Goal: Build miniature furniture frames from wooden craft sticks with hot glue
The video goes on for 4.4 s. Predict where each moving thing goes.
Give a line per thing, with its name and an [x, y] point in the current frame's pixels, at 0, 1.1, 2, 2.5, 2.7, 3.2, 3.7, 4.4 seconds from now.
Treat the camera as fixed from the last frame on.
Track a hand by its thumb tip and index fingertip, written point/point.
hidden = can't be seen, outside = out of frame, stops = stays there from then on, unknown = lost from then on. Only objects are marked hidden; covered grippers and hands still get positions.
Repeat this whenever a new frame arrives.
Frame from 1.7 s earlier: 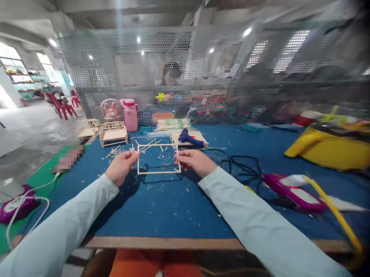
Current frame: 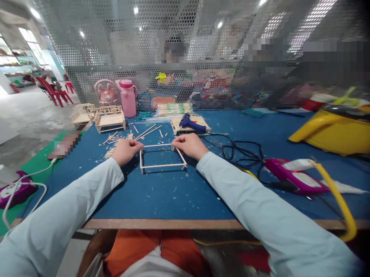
left hand: [143, 145]/[142, 149] [140, 142]/[137, 143] [155, 157]/[149, 146] [155, 158]/[147, 146] unknown
right hand: [173, 144]/[171, 146] [182, 139]/[174, 135] unknown

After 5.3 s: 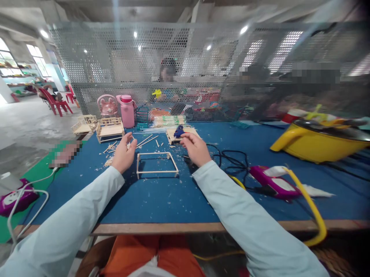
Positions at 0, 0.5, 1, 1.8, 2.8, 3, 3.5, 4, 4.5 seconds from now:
rectangular wooden stick frame: [157, 165] [156, 164] [160, 166] [156, 183] [156, 147] [158, 137] [156, 154] stops
left hand: [135, 140]/[132, 133] [142, 152]/[143, 155] [146, 141]/[146, 137] [145, 167]/[142, 167] [157, 166]/[154, 171] [158, 170]/[158, 162] [129, 159]/[130, 158] [141, 160]/[142, 160] [141, 164]/[141, 162]
right hand: [183, 139]/[178, 135] [166, 154]/[169, 155] [171, 163]/[167, 156] [176, 177]/[177, 172] [170, 144]/[164, 149] [172, 142]/[168, 148] [162, 168]/[159, 157] [171, 159]/[168, 160] [172, 161]/[169, 162]

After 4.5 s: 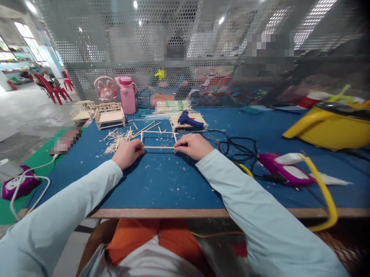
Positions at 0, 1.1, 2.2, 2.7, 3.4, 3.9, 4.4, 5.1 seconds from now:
rectangular wooden stick frame: [158, 140] [156, 140] [173, 132] [168, 134] [159, 158] [166, 172] [151, 180] [151, 180]
left hand: [143, 151]/[143, 150] [136, 146]/[140, 139] [165, 152]/[162, 139] [164, 152]/[163, 149] [156, 142]/[157, 125] [166, 143]/[172, 145] [164, 158]/[164, 158] [161, 158]/[166, 161]
right hand: [175, 148]/[173, 149] [183, 145]/[176, 141] [163, 152]/[159, 156] [161, 158]/[157, 160] [169, 138]/[166, 149] [173, 133]/[173, 147] [186, 128]/[185, 125] [195, 127]/[192, 122]

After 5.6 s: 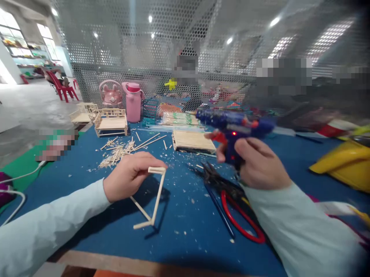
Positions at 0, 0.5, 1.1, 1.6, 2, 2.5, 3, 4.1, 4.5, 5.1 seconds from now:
rectangular wooden stick frame: [148, 194] [146, 188] [147, 190] [148, 184] [136, 159] [134, 157] [134, 158] [166, 160] [161, 164] [161, 163]
blue hot glue gun: [234, 131] [230, 176] [221, 177] [243, 163] [240, 158] [217, 167] [209, 167] [196, 138] [199, 142] [199, 142]
left hand: [150, 167]/[166, 171] [151, 162]/[163, 166] [154, 163]/[165, 166] [154, 158]/[160, 157] [149, 158]/[159, 156] [148, 157]/[154, 153] [148, 158]/[155, 152] [156, 163]/[161, 162] [153, 168]/[159, 173] [142, 176]/[146, 172]
right hand: [232, 136]/[215, 141] [231, 189]/[218, 170] [220, 190]/[208, 164] [245, 177]/[226, 172] [247, 173]/[224, 168] [215, 177]/[205, 173] [211, 178]/[199, 169] [201, 144]/[199, 136] [173, 181]/[167, 178] [156, 182]/[158, 180]

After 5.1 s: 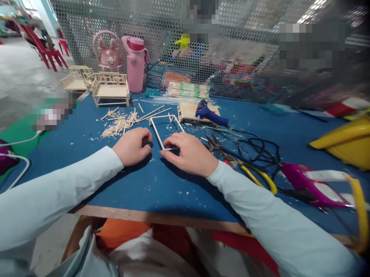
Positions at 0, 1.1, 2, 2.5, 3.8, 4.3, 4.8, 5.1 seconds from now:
rectangular wooden stick frame: [168, 133] [166, 130] [168, 126] [167, 126] [169, 125] [171, 125] [166, 127] [167, 130]
left hand: [147, 146]/[151, 143] [166, 149]/[168, 150] [166, 148]/[167, 148] [163, 144]/[165, 148] [162, 141]/[163, 145] [163, 140]/[164, 138] [165, 149]/[166, 149] [166, 150]/[166, 151]
right hand: [162, 152]/[164, 150] [178, 143]/[174, 145] [176, 141]/[173, 142] [176, 142]/[168, 132] [175, 142]/[169, 140] [181, 135]/[175, 135] [180, 139]/[172, 138] [179, 142]/[170, 141]

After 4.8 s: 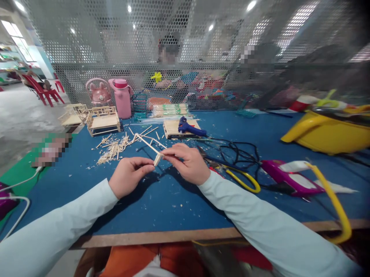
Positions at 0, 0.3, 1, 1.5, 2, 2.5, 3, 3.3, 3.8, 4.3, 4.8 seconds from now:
rectangular wooden stick frame: [151, 148] [152, 150] [154, 153] [153, 153] [153, 153] [156, 154] [150, 147] [152, 152] stops
left hand: [155, 166]/[156, 167] [156, 168]/[157, 168] [138, 148]/[140, 146] [137, 149]/[138, 149] [137, 150]/[138, 149] [127, 142]/[130, 136] [132, 149]/[133, 145] [130, 149]/[131, 146] [136, 155]/[131, 149] [136, 155]/[131, 150] [119, 145]/[123, 145]
right hand: [165, 156]/[159, 156] [165, 159]/[157, 159] [162, 168]/[160, 169] [159, 168]/[161, 171] [159, 169]/[161, 172] [172, 147]/[168, 151] [168, 150]/[164, 144] [167, 153]/[167, 155] [167, 159]/[170, 159] [166, 160]/[170, 160] [181, 140]/[181, 145]

